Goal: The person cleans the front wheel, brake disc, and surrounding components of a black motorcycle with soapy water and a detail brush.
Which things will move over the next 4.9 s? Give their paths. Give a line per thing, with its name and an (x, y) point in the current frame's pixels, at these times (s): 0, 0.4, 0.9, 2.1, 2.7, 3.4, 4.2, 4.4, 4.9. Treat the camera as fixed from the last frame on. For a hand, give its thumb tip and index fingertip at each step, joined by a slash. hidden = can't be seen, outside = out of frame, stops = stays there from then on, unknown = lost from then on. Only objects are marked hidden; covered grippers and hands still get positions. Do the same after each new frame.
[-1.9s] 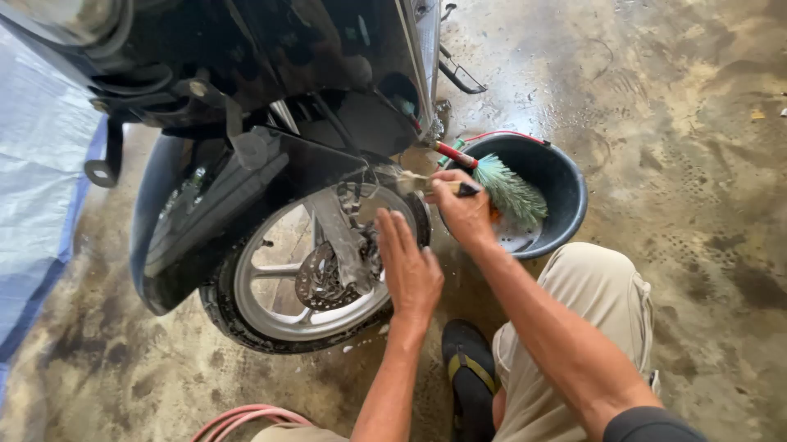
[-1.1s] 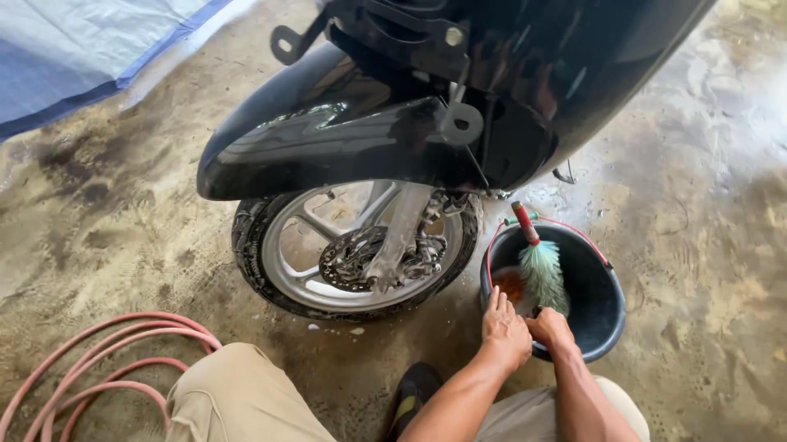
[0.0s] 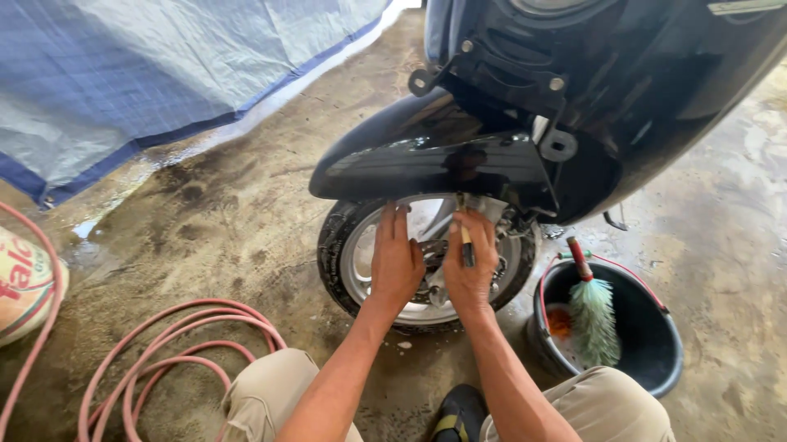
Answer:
small wooden detail brush with black tip: (465, 232) (431, 238) (362, 262) (411, 241) (407, 236) (445, 223) (471, 228) (470, 224) (395, 234)
left hand: (413, 246)/(404, 207) (352, 257)/(336, 223) (343, 265)/(334, 227) (380, 284)/(372, 283) (385, 283)/(388, 285) (380, 271)/(391, 276) (388, 233)/(381, 225) (391, 235)/(378, 224) (362, 250)/(361, 242)
right hand: (456, 224)/(453, 217) (422, 228)/(417, 226) (360, 268)/(352, 262) (402, 238)/(395, 230) (398, 236)/(390, 229) (441, 223)/(430, 217) (461, 221)/(454, 214) (461, 217)/(455, 211) (394, 242)/(387, 240)

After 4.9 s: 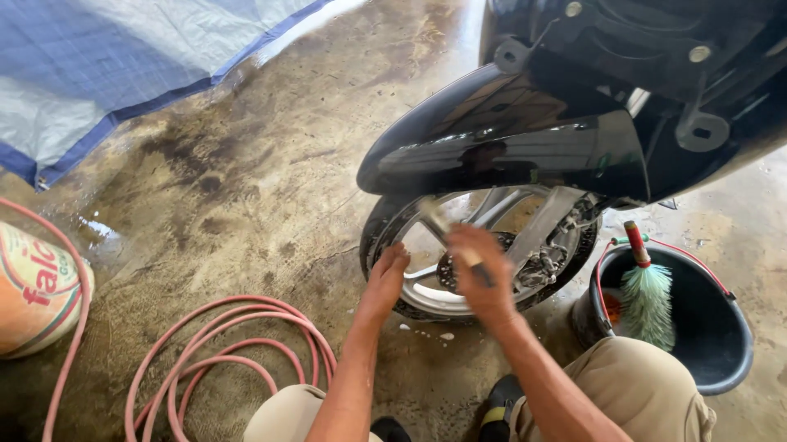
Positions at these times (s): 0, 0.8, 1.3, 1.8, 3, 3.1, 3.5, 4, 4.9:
small wooden detail brush with black tip: (456, 242) (441, 242) (424, 327) (407, 321) (400, 273) (394, 294) (480, 313) (510, 306) (476, 318)
left hand: (407, 252)/(400, 241) (353, 241)/(360, 231) (358, 243)/(361, 230) (355, 242)/(358, 228) (363, 260)/(358, 227) (364, 260)/(359, 227) (368, 258)/(360, 224) (370, 257)/(359, 225) (409, 303)/(375, 277)
right hand: (455, 251)/(448, 249) (437, 243)/(429, 235) (439, 349)/(423, 339) (423, 339)/(402, 327) (396, 276)/(391, 282) (388, 300)/(382, 298) (477, 328)/(474, 319) (510, 312)/(504, 302) (470, 322)/(465, 315)

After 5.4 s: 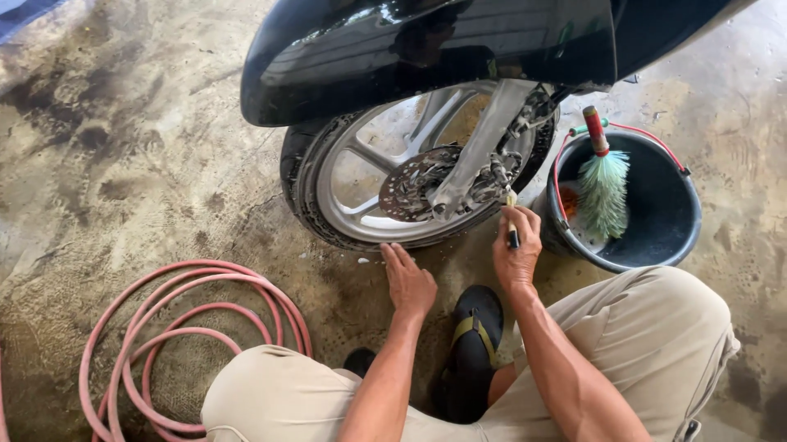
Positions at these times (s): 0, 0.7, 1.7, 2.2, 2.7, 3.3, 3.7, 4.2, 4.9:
small wooden detail brush with black tip: (512, 219) (534, 206) (568, 182) (557, 193) (555, 202) (573, 187) (574, 173) (577, 173) (673, 79)
left hand: (424, 274)/(394, 246) (430, 287)/(421, 250) (425, 281)/(417, 245) (430, 267)/(415, 232) (428, 251)/(408, 223) (446, 228)/(434, 197) (465, 201)/(457, 159) (484, 186)/(471, 137) (495, 137)/(477, 94)
right hand: (502, 221)/(501, 211) (526, 210)/(523, 198) (567, 177)/(568, 167) (556, 192)/(560, 182) (553, 201)/(555, 192) (573, 180)/(573, 172) (574, 173)/(576, 164) (579, 169)/(572, 159) (688, 74)/(679, 60)

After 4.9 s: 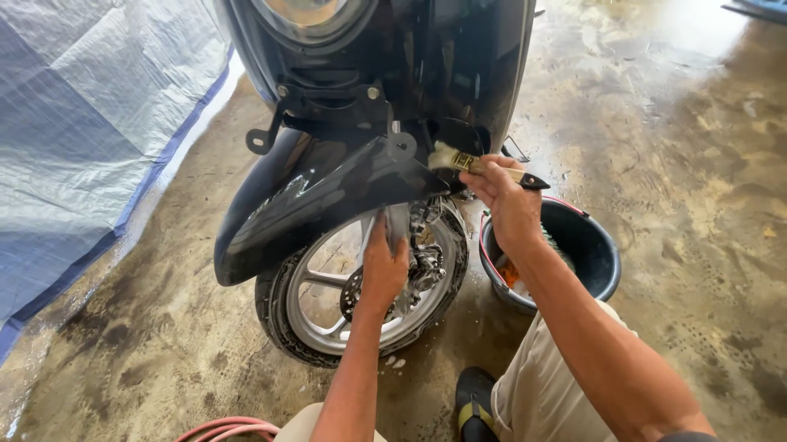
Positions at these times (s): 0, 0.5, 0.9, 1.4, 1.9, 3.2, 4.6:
small wooden detail brush with black tip: (487, 168) (442, 164) (466, 151) (452, 152) (476, 192) (436, 245) (422, 273)
left hand: (403, 237)/(382, 212) (406, 227)/(388, 210) (406, 229)/(385, 209) (408, 227)/(384, 210) (405, 230)/(381, 206) (383, 210)/(393, 202) (385, 265)/(384, 221)
right hand: (491, 164)/(486, 156) (437, 164)/(425, 160) (459, 149)/(450, 146) (451, 155)/(440, 153) (467, 199)/(460, 189) (425, 242)/(419, 240) (421, 281)/(409, 274)

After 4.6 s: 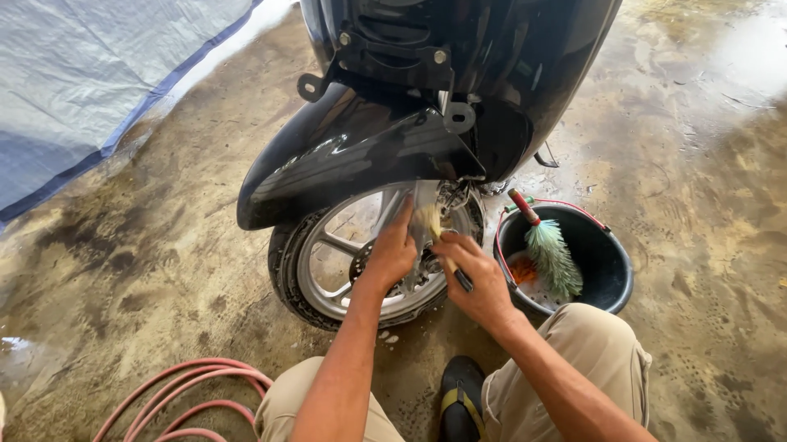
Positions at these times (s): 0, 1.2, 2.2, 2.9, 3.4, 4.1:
small wooden detail brush with black tip: (445, 249) (420, 246) (435, 271) (441, 280) (447, 284) (465, 248)
left hand: (408, 236)/(412, 194) (395, 256)/(397, 223) (391, 297)/(386, 258) (404, 287)/(393, 251) (401, 285)/(389, 250) (407, 279)/(388, 248)
right hand: (442, 258)/(433, 249) (423, 254)/(409, 248) (427, 275)/(421, 270) (428, 276)/(426, 269) (440, 287)/(436, 281) (455, 249)/(452, 243)

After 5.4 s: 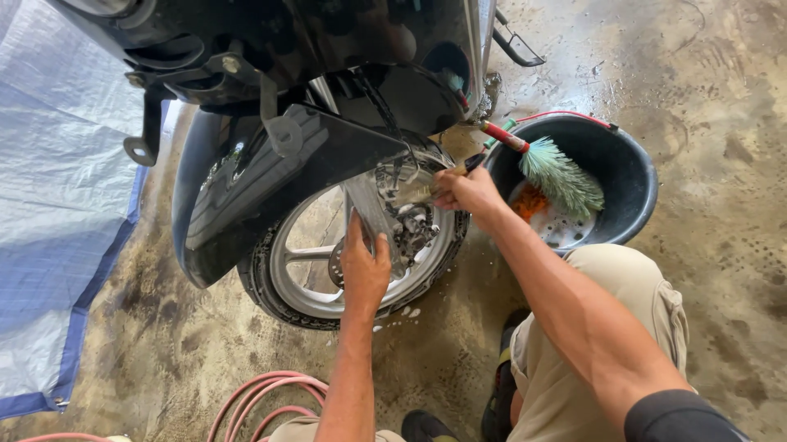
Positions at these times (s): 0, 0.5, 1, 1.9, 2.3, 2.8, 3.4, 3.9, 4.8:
small wooden detail brush with black tip: (443, 179) (443, 181) (432, 182) (455, 221) (451, 241) (420, 275) (413, 295) (417, 285) (403, 307)
left hand: (380, 234)/(355, 208) (376, 233)/(355, 212) (382, 236)/(361, 212) (382, 246)/(359, 217) (387, 269)/(370, 238) (390, 277)/(373, 247) (390, 276)/(375, 246) (394, 272)/(376, 246) (387, 277)/(374, 251)
right hand: (439, 177)/(438, 178) (443, 181)/(441, 181) (427, 181)/(425, 184) (454, 223)/(446, 218) (449, 243)/(442, 239) (418, 281)/(410, 279) (411, 300)/(405, 299) (413, 287)/(403, 285) (401, 312)/(392, 314)

